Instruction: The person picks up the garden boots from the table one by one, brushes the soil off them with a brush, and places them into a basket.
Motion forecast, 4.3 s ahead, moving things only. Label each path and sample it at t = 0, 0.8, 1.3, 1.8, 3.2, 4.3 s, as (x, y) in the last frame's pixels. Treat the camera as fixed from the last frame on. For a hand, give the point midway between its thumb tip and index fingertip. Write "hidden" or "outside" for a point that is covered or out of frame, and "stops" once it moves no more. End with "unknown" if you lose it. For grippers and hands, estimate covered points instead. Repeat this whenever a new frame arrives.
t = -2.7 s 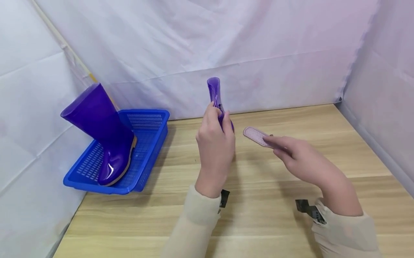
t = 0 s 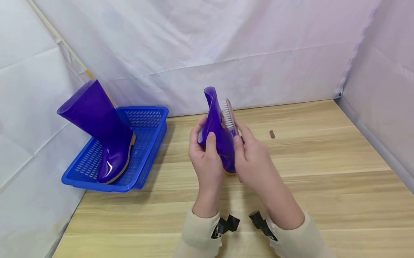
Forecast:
purple rubber boot: (219, 131) (221, 132) (219, 129) (221, 132) (222, 133) (232, 132)
pink cleaning brush: (231, 120) (239, 129) (229, 124) (236, 138) (236, 126) (259, 125)
left hand: (211, 124) (212, 124) (215, 123) (215, 123) (215, 123) (222, 106)
right hand: (235, 128) (242, 134) (235, 132) (244, 138) (239, 134) (262, 132)

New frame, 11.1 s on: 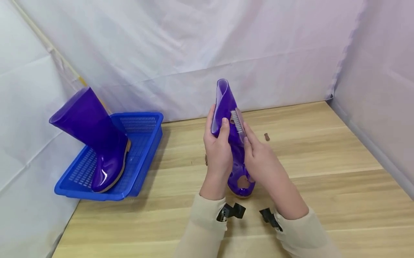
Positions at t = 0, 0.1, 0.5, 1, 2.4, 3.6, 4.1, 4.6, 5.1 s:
purple rubber boot: (234, 142) (234, 142) (236, 142) (232, 142) (234, 141) (235, 141) (233, 139) (235, 135) (230, 132)
pink cleaning brush: (241, 126) (246, 131) (250, 117) (232, 125) (250, 140) (262, 129) (259, 164) (245, 169) (247, 165)
left hand: (221, 109) (219, 109) (221, 111) (218, 110) (214, 111) (231, 110) (218, 109) (221, 102) (218, 97)
right hand: (246, 128) (250, 131) (252, 121) (237, 132) (253, 135) (267, 134) (269, 174) (258, 179) (258, 172)

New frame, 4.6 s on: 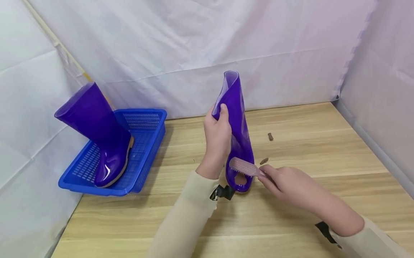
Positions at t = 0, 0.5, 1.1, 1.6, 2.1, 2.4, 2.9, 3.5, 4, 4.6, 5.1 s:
pink cleaning brush: (248, 168) (250, 165) (249, 160) (253, 167) (248, 156) (250, 167) (248, 159) (250, 169) (251, 157) (246, 157) (249, 163)
left hand: (226, 101) (223, 95) (233, 94) (231, 95) (237, 103) (237, 110) (236, 103) unknown
right hand: (261, 178) (261, 172) (262, 165) (267, 176) (259, 160) (263, 172) (259, 163) (263, 172) (261, 163) (259, 162) (261, 167)

